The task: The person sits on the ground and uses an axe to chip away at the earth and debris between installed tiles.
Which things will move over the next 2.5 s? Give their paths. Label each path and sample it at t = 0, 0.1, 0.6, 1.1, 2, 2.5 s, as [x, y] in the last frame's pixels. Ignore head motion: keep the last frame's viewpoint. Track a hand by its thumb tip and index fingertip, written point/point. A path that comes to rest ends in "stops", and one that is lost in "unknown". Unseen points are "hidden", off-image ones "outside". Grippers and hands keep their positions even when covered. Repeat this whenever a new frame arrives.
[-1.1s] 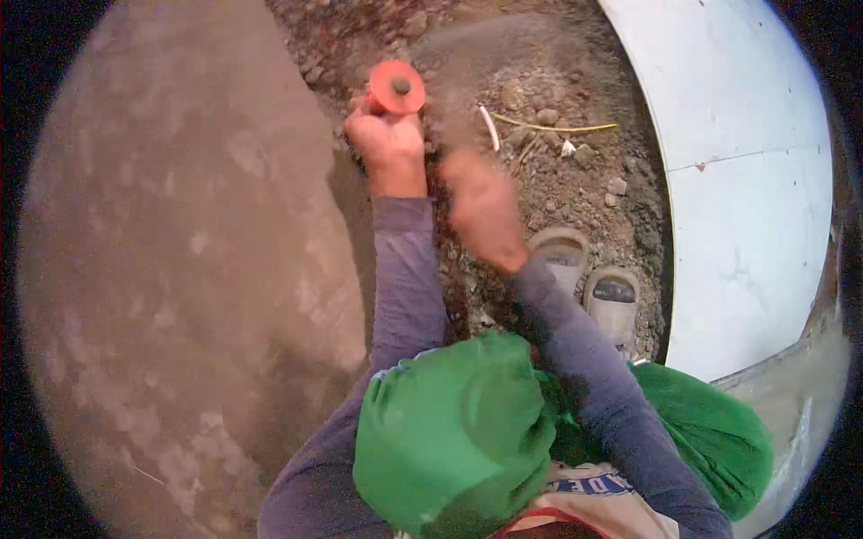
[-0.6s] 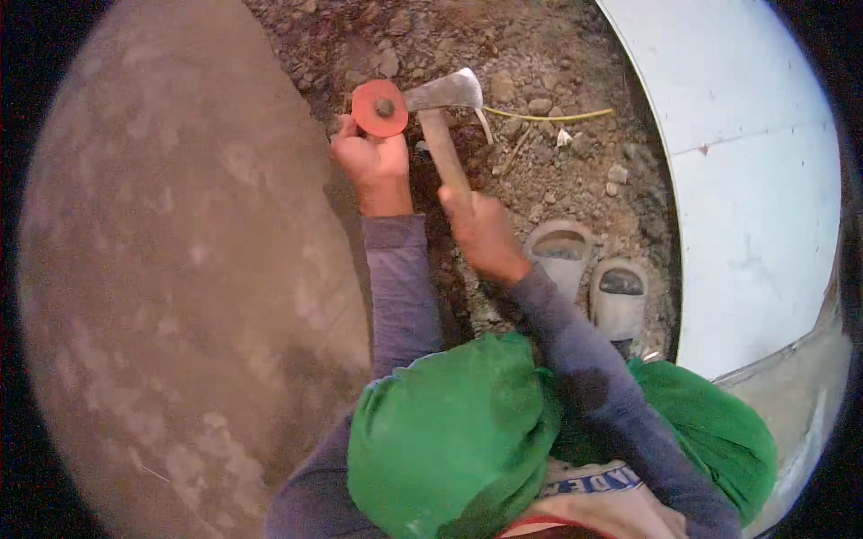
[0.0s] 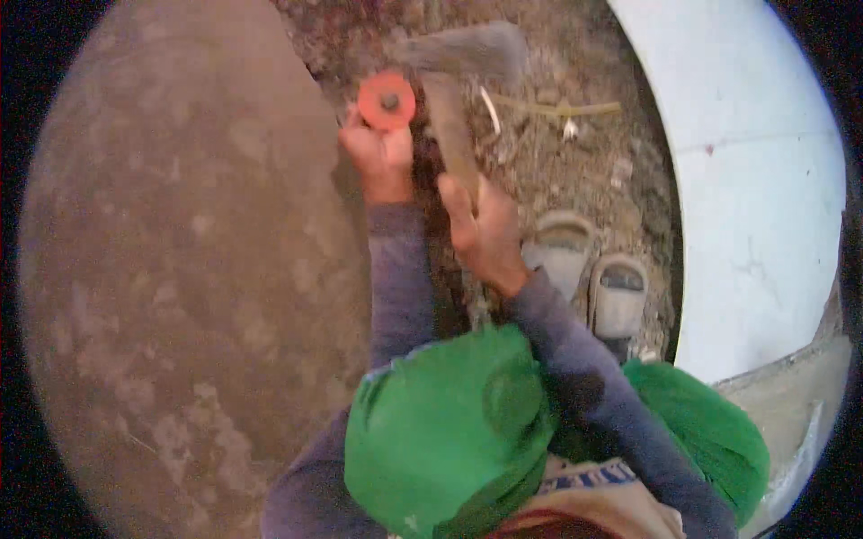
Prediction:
chisel with orange guard handle: [386, 102] [399, 99] [379, 113] [388, 123] [488, 149] [488, 149]
wooden-handled axe: [446, 101] [470, 119] [445, 110] [484, 120] [640, 204] [659, 205]
left hand: [356, 92]/[370, 75] [364, 99]/[375, 79] [346, 113]/[355, 91] [352, 123]/[362, 108] [374, 84]/[343, 87] [367, 49]/[334, 50]
right hand: [445, 182]/[454, 196] [445, 183]/[457, 192] [437, 199]/[450, 197] [489, 183]/[504, 196] [682, 263]/[708, 259] [668, 273]/[673, 284]

